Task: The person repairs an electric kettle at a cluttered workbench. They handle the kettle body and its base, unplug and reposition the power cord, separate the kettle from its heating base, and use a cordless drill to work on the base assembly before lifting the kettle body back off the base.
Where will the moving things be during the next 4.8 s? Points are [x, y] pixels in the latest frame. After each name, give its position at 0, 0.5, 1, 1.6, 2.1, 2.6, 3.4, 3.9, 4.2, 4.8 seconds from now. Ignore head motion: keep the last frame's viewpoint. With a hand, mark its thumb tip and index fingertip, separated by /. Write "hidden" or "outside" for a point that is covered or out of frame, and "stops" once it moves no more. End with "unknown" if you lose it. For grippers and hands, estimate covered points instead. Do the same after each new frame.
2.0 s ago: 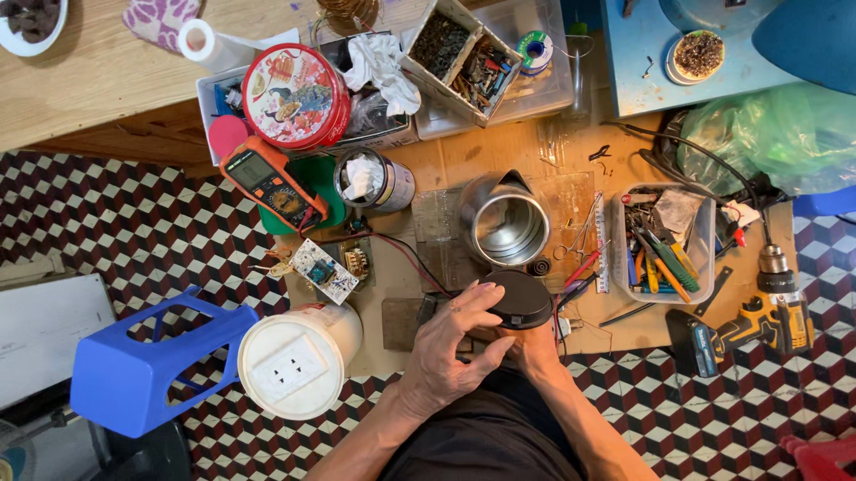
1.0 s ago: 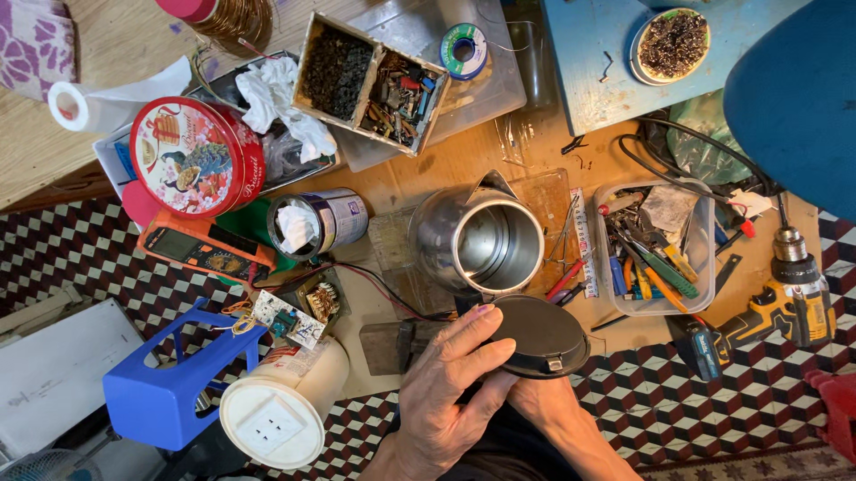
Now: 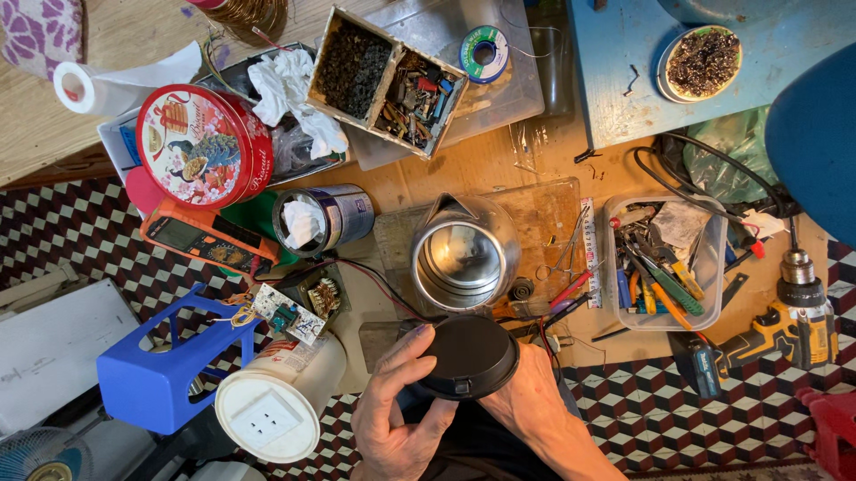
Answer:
stainless steel electric kettle: [464, 267] [473, 276] [482, 281] [455, 261] [445, 251] [452, 248] [450, 234] [455, 229] [455, 229] [433, 232]
left hand: [458, 393]/[426, 360] [481, 418]/[458, 383] [502, 439]/[479, 402] [423, 300]/[414, 273] [408, 285]/[396, 257] [448, 291]/[398, 226] [462, 274]/[410, 203] [433, 281]/[410, 265] [420, 269]/[397, 240] [347, 286]/[352, 264]
right hand: [469, 375]/[483, 366] [479, 392]/[477, 366] [488, 399]/[480, 370] [485, 332]/[501, 311] [529, 266]/[531, 226] [539, 280]/[560, 232] [555, 304]/[582, 257] [596, 347]/[618, 306] [595, 315]/[623, 271] [524, 198]/[526, 196]

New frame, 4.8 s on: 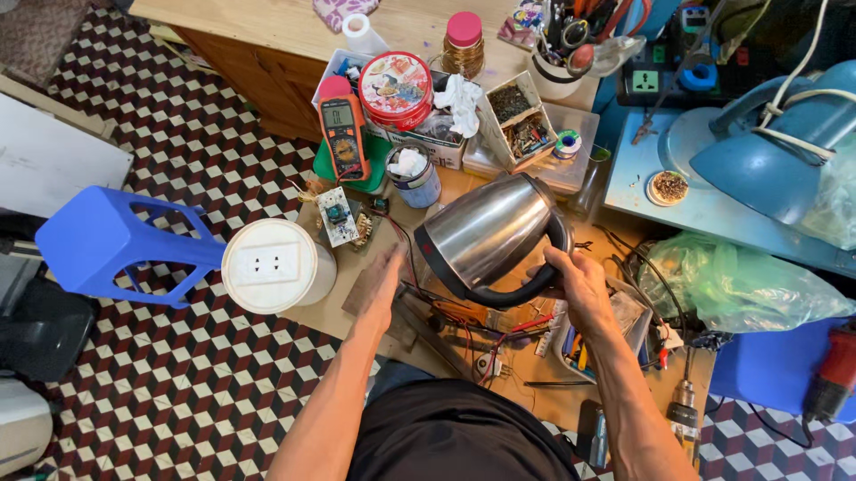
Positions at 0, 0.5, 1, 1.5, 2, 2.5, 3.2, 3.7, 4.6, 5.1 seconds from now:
stainless steel electric kettle: [491, 238] [509, 270] [506, 268] [503, 269] [506, 269] [510, 273] [519, 280] [523, 286] [488, 265] [486, 265]
left hand: [403, 247]/[402, 246] [425, 253]/[443, 250] [425, 253]/[440, 254] [422, 256]/[441, 264] [428, 262]/[452, 277] [433, 261]/[459, 279] [443, 260]/[476, 281] [446, 263]/[479, 286] [448, 253]/[437, 242] [457, 260]/[437, 240]
right hand: [552, 252]/[548, 260] [575, 296]/[560, 300] [574, 291]/[558, 297] [574, 287]/[559, 298] [571, 274]/[556, 282] [574, 275]/[559, 284] [584, 294]/[565, 297] [584, 302]/[569, 302] [544, 294]/[535, 300] [517, 298]/[507, 307]

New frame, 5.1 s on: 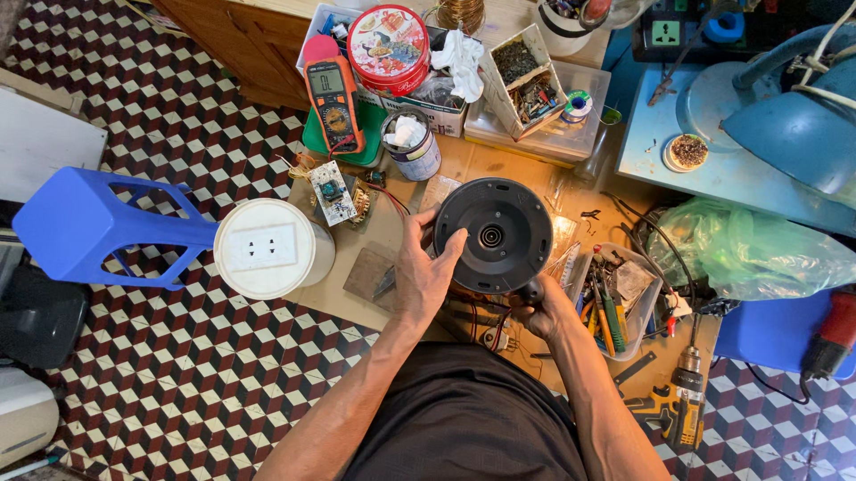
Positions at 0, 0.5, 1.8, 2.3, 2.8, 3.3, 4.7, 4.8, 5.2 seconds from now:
stainless steel electric kettle: [492, 237] [490, 237] [479, 241] [476, 231] [479, 218] [472, 226] [248, 169] [257, 174] [434, 258]
round black kettle connector: hidden hidden hidden hidden hidden [516, 285] hidden hidden [551, 325]
round black kettle connector: hidden hidden hidden hidden hidden [454, 298] [444, 306] [446, 300] [548, 270]
left hand: [463, 234]/[440, 213] [468, 233]/[440, 210] [449, 234]/[426, 218] [418, 232]/[419, 238] [510, 261]/[494, 216] [454, 193]/[454, 190] [135, 157]/[174, 157] [154, 158]/[188, 154] [428, 255]/[423, 229]
right hand: [521, 268]/[511, 278] [516, 273]/[503, 282] [513, 269]/[505, 279] [535, 238]/[541, 204] [486, 202]/[492, 163] [600, 259]/[587, 273] [439, 315]/[457, 322] [441, 311]/[459, 313] [536, 302]/[560, 296]

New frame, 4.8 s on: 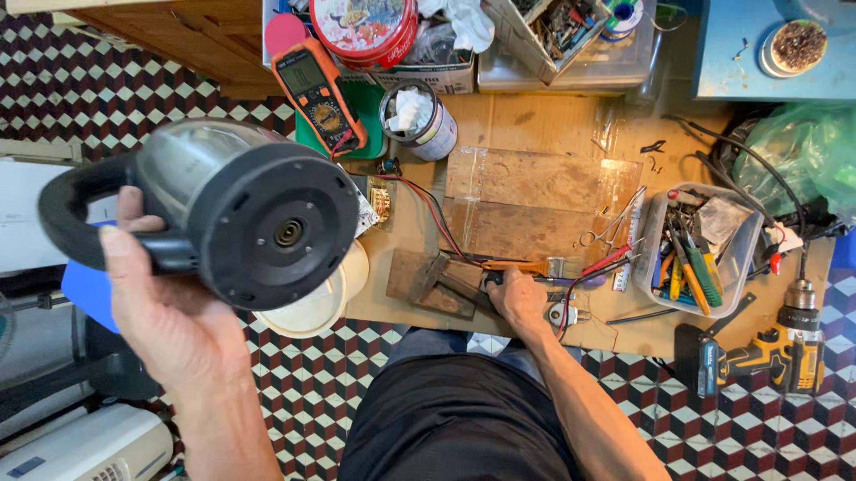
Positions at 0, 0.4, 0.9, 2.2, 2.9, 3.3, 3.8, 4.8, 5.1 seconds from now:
stainless steel electric kettle: [234, 214] [471, 249] [519, 224] [649, 157] [685, 159] [627, 163] [597, 164] [561, 207] [561, 224]
green plastic bag: [802, 158] [802, 158] [802, 158] outside outside outside outside stops
round black kettle connector: [492, 278] [639, 260] [787, 334] hidden hidden hidden hidden hidden hidden
left hand: [100, 240]/[144, 216] [464, 250]/[450, 214] [549, 225]/[525, 206] [791, 165]/[761, 169] outside [649, 139]/[655, 118] [580, 116]/[565, 103] [495, 156]/[523, 152] [547, 182]/[536, 163]
right hand: [486, 281]/[506, 277] [602, 265]/[632, 254] [674, 283]/[703, 264] [791, 253]/[753, 230] [841, 155]/[810, 156] outside [765, 343]/[738, 330] [532, 266]/[549, 225] [632, 308]/[661, 283]

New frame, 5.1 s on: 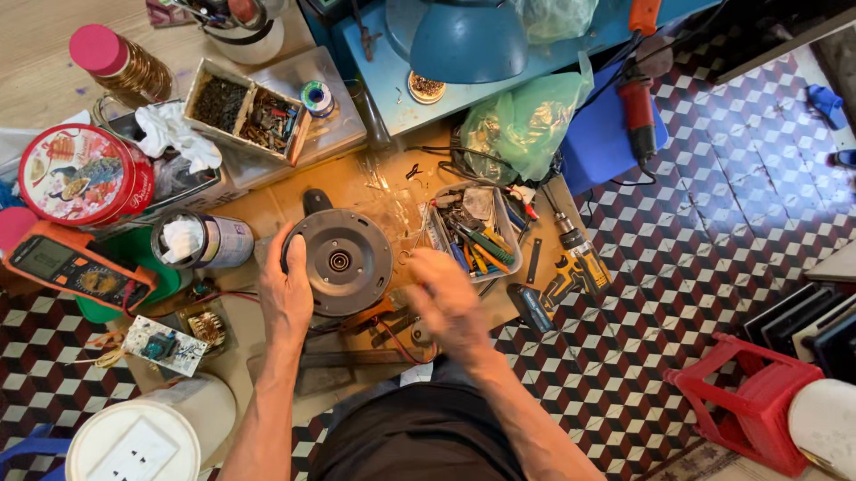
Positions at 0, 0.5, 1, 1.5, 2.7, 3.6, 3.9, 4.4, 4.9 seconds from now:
stainless steel electric kettle: [337, 261] [336, 274] [329, 261] [340, 246] [351, 237] [349, 244] [341, 243] stops
yellow and black cordless drill: [571, 274] [568, 274] [641, 303] [509, 237] [462, 260] [460, 207] [456, 206] [444, 203] [487, 222]
left hand: [299, 237]/[294, 224] [296, 258]/[285, 244] [287, 248]/[277, 235] [302, 228]/[297, 211] [318, 217]/[310, 202] [321, 226]/[308, 212] [324, 232]/[304, 209] [343, 230]/[331, 222] [343, 226]/[330, 227]
right hand: [415, 296]/[418, 269] [546, 266]/[550, 267] [620, 302]/[613, 292] [488, 260]/[488, 244] [475, 281]/[438, 213] [445, 244]/[448, 229] [442, 245]/[444, 231] [428, 238]/[432, 224] [467, 257]/[475, 255]

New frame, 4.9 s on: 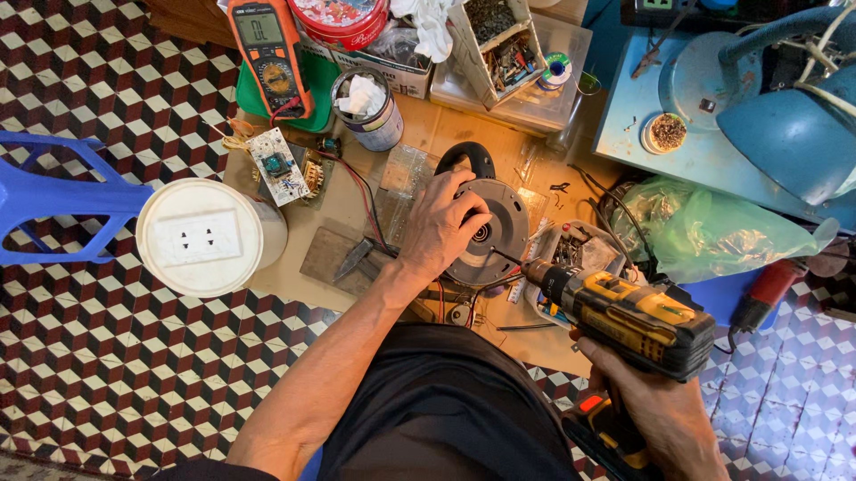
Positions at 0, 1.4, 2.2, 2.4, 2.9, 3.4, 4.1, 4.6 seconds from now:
yellow and black cordless drill: [629, 331] [623, 320] [630, 318] [646, 314] [629, 286] [634, 281] [604, 302] [598, 296]
left hand: [487, 220]/[477, 213] [486, 220]/[476, 214] [472, 209]/[463, 205] [473, 211]/[464, 204] [473, 213]/[464, 205] [482, 218]/[469, 212] [471, 200]/[464, 192] [475, 205]/[467, 198]
right hand: [584, 343]/[586, 342] [577, 338]/[585, 324] [580, 335]/[589, 318] [593, 327]/[601, 316] [579, 303]/[582, 299] [587, 295]/[590, 292] [558, 328]/[561, 316] [550, 322]/[556, 314]

